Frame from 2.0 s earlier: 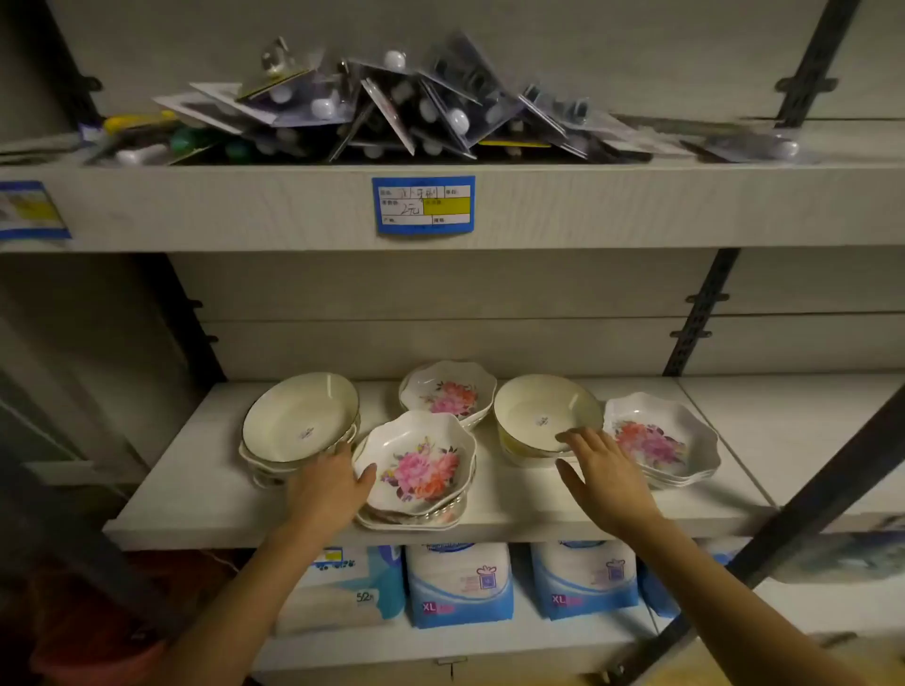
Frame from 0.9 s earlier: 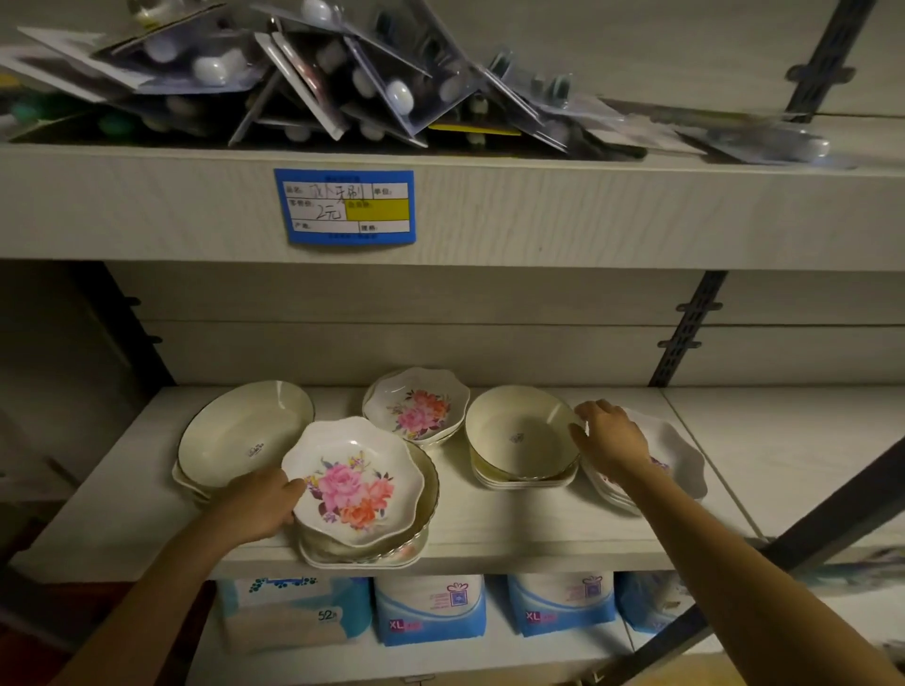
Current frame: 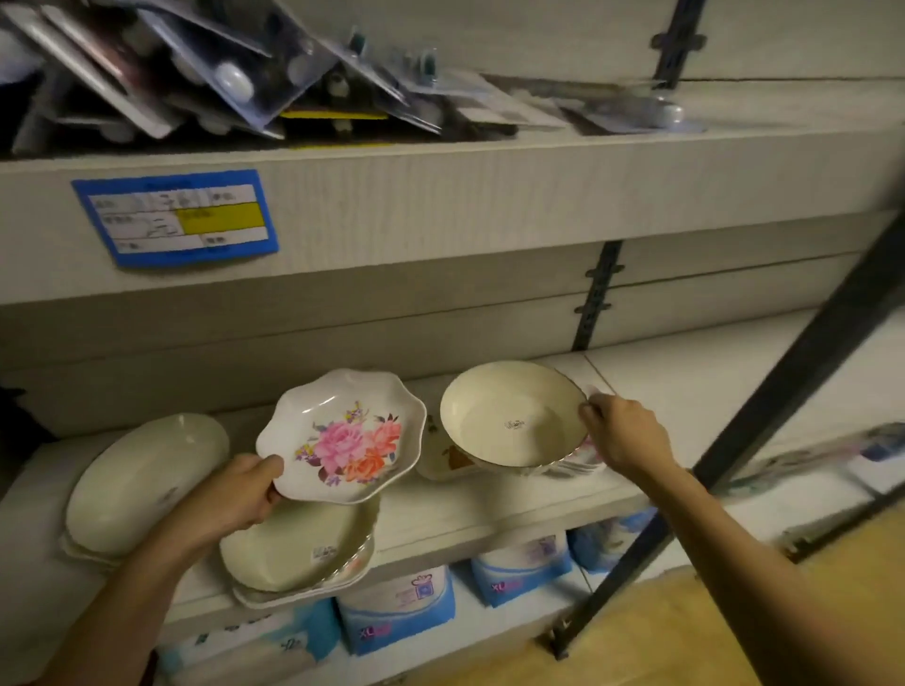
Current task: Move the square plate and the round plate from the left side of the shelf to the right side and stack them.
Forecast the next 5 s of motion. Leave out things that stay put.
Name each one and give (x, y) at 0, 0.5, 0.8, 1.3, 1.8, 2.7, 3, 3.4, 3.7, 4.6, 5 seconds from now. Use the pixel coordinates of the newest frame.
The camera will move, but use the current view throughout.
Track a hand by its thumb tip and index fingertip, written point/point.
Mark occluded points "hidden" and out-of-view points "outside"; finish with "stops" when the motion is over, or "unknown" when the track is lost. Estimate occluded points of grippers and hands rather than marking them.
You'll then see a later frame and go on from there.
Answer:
scalloped floral plate: (342, 437) (565, 467) (709, 494) (867, 485) (814, 382) (711, 361) (702, 354) stops
round cream plate: (513, 414) (779, 545) outside outside outside (759, 342) (754, 336) stops
left hand: (289, 466)/(268, 497) (518, 459)/(488, 472) (666, 481)/(648, 501) (830, 491)/(864, 523) (810, 400)/(837, 424) (715, 389)/(749, 398) (705, 379)/(733, 385) (721, 358)/(706, 388) (778, 391)/(760, 409) (675, 605)/(643, 620) (528, 522)/(518, 538)
right hand: (582, 400)/(586, 427) outside/(898, 623) outside outside outside (824, 329)/(823, 345) (868, 346)/(862, 345) (876, 351)/(857, 346) (853, 366)/(820, 357) (787, 504)/(745, 491) (652, 439)/(631, 427)

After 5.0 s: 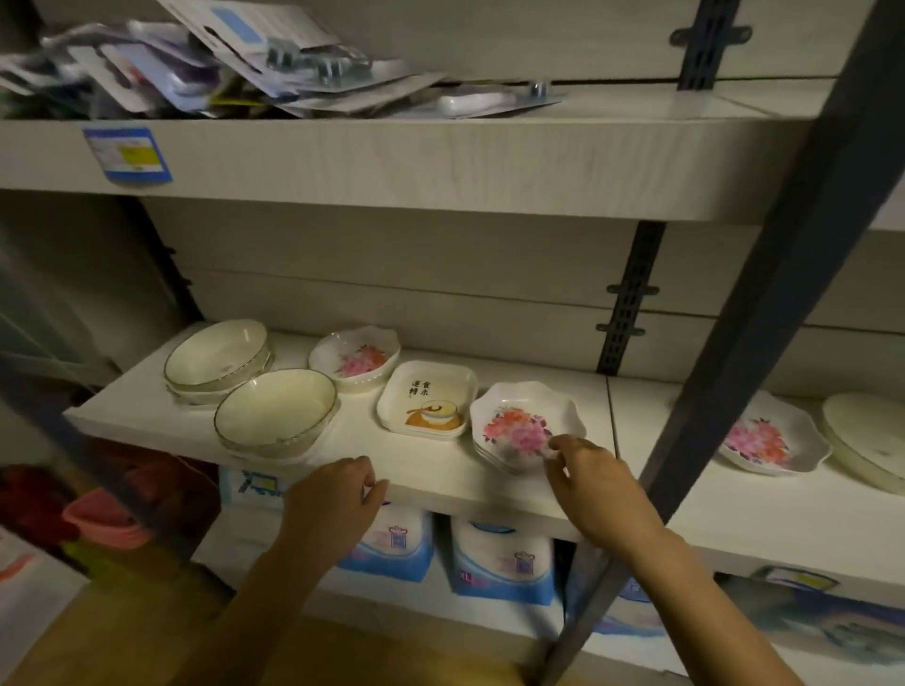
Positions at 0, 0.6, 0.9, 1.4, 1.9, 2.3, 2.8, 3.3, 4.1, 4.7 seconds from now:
square plate with soup bowl print: (427, 399) (427, 399) (430, 401) (440, 408) (432, 398) (421, 390) (507, 484) (692, 637) (778, 519) (752, 475)
scalloped floral plate: (526, 424) (527, 428) (529, 424) (529, 418) (525, 425) (550, 486) (736, 680) outside outside (788, 414)
left hand: (390, 470)/(373, 478) (372, 405)/(363, 416) (372, 397)/(359, 410) (380, 397)/(378, 377) (374, 374)/(377, 369) (356, 371)/(355, 373) (441, 452)/(439, 454) (633, 625)/(628, 630) (743, 510)/(743, 516) (725, 491)/(725, 491)
right hand: (543, 454)/(544, 441) (553, 442)/(578, 461) (571, 429)/(584, 441) (575, 435)/(571, 457) (573, 443)/(568, 474) (598, 534)/(589, 578) outside outside outside (869, 411)/(856, 428)

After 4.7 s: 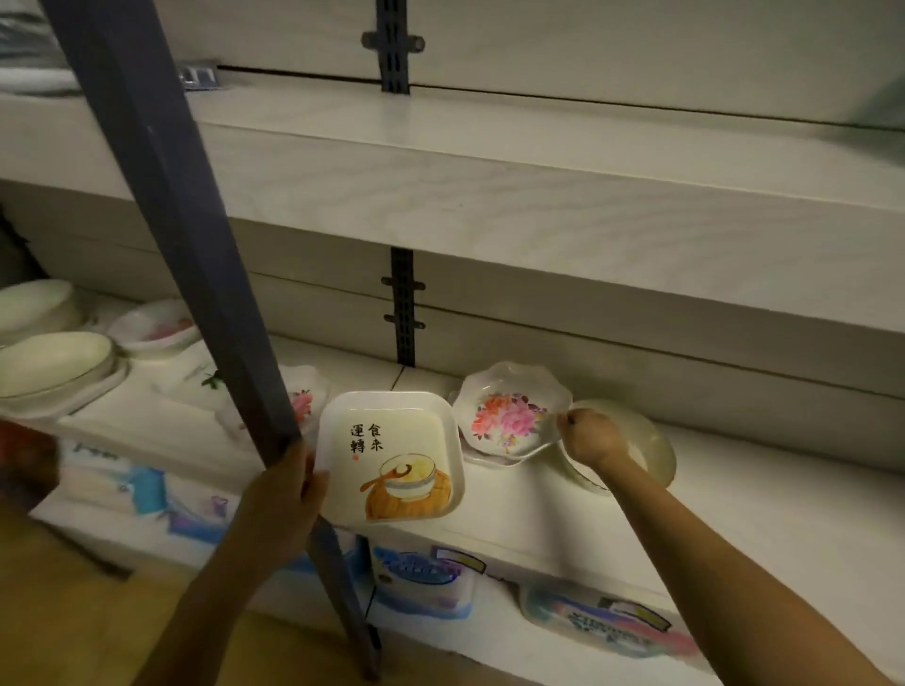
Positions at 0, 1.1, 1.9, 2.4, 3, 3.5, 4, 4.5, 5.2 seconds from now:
square plate with soup bowl print: (389, 455) (636, 459) (752, 491) (741, 483) stops
scalloped floral plate: (512, 410) (490, 418) stops
scalloped floral plate: (294, 403) (294, 403) (294, 403) (294, 403) (294, 403) (294, 403) (294, 403) (294, 403) (269, 403)
left hand: (325, 463)/(322, 463) (579, 446)/(576, 448) (706, 489)/(686, 479) (683, 503)/(681, 514) (373, 574)/(375, 590) (112, 579)/(109, 590) (69, 441)/(47, 454) (135, 377)/(135, 389) (140, 367)/(144, 370)
right hand: (562, 412)/(565, 428) (810, 538)/(800, 524) outside (825, 521)/(795, 502) (518, 544)/(504, 521) (255, 563)/(259, 554) (182, 436)/(191, 433) (289, 403)/(319, 421) (278, 414)/(278, 432)

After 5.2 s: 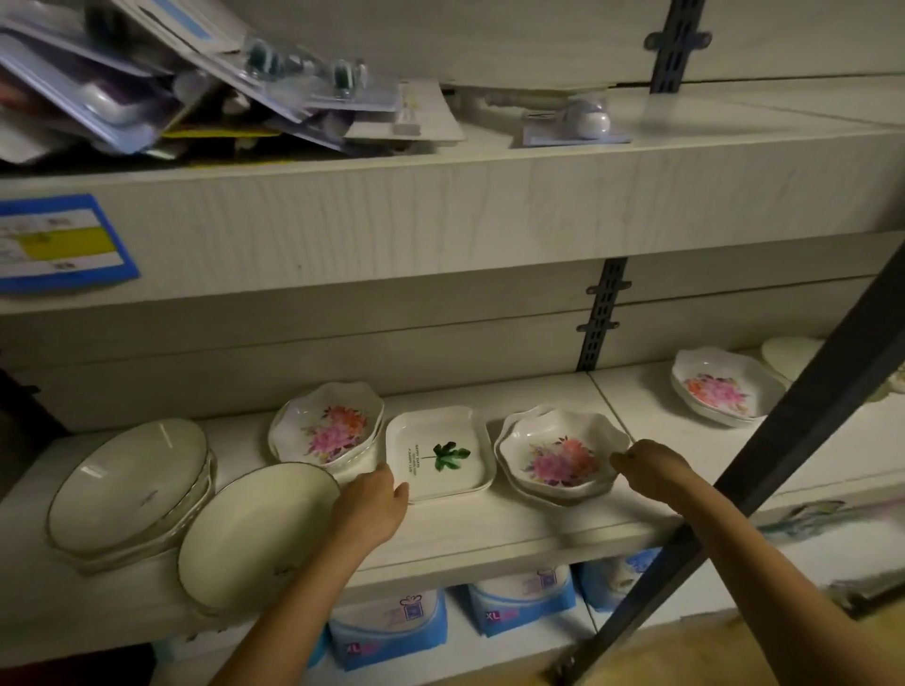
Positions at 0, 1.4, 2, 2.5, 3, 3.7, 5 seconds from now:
square plate with leaf print: (438, 451) (457, 430) (685, 552) (897, 574) (861, 452) (806, 418) outside
scalloped floral plate: (563, 451) (640, 509) outside outside outside (766, 360) (721, 381)
left hand: (403, 476)/(389, 480) (394, 436)/(375, 467) (639, 563)/(627, 619) (888, 590)/(901, 658) (859, 460)/(903, 499) (833, 450)/(888, 470) outside
right hand: (613, 453)/(624, 472) (719, 558)/(704, 598) outside outside outside (816, 344)/(825, 365) outside

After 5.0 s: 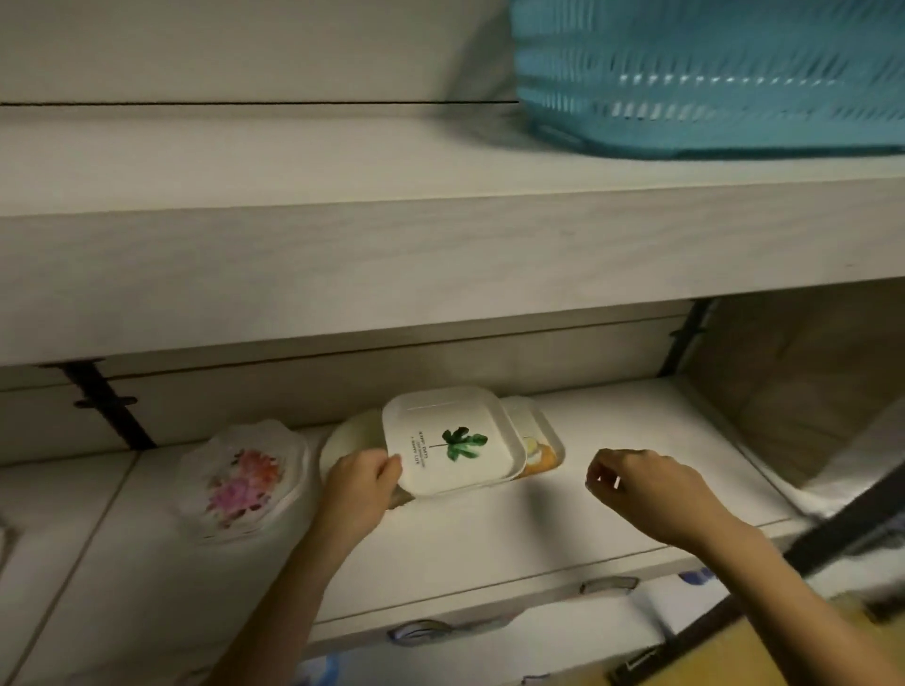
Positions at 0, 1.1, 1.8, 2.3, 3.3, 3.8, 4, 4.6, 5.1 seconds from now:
square plate with leaf print: (452, 440) (503, 443) stops
left hand: (396, 451)/(385, 485) (432, 475)/(418, 485) outside outside outside outside outside outside outside
right hand: (582, 468)/(581, 463) (549, 454)/(546, 456) outside/(139, 668) outside outside outside outside outside outside

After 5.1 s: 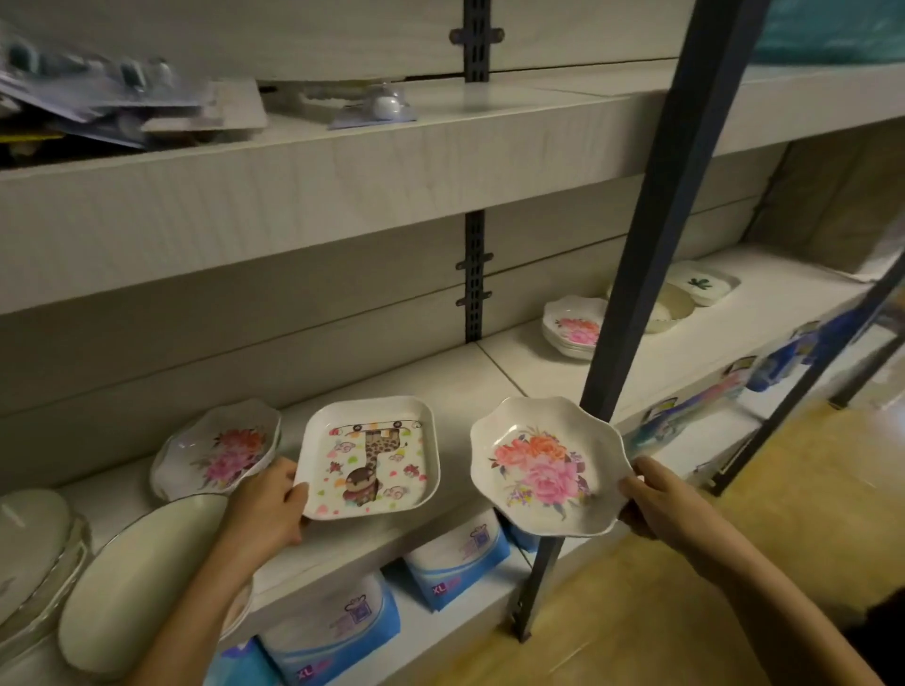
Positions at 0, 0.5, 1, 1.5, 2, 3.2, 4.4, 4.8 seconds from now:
square plate with giraffe print: (368, 457) (514, 469) (693, 454) (719, 389) (683, 352) (678, 295) (726, 259) (753, 247)
scalloped floral plate: (550, 465) (717, 475) (864, 420) (824, 342) (688, 285) (609, 297) stops
left hand: (303, 481)/(305, 479) (462, 481)/(465, 473) (658, 474)/(656, 472) (690, 407)/(685, 395) (657, 386)/(645, 383) (643, 331)/(639, 327) (697, 279)/(683, 282) (724, 279)/(720, 286)
right hand: (613, 474)/(601, 481) (793, 497)/(783, 510) outside (866, 341)/(856, 352) (716, 280)/(718, 289) (709, 280)/(693, 285) (823, 251)/(806, 255) (797, 253)/(780, 259)

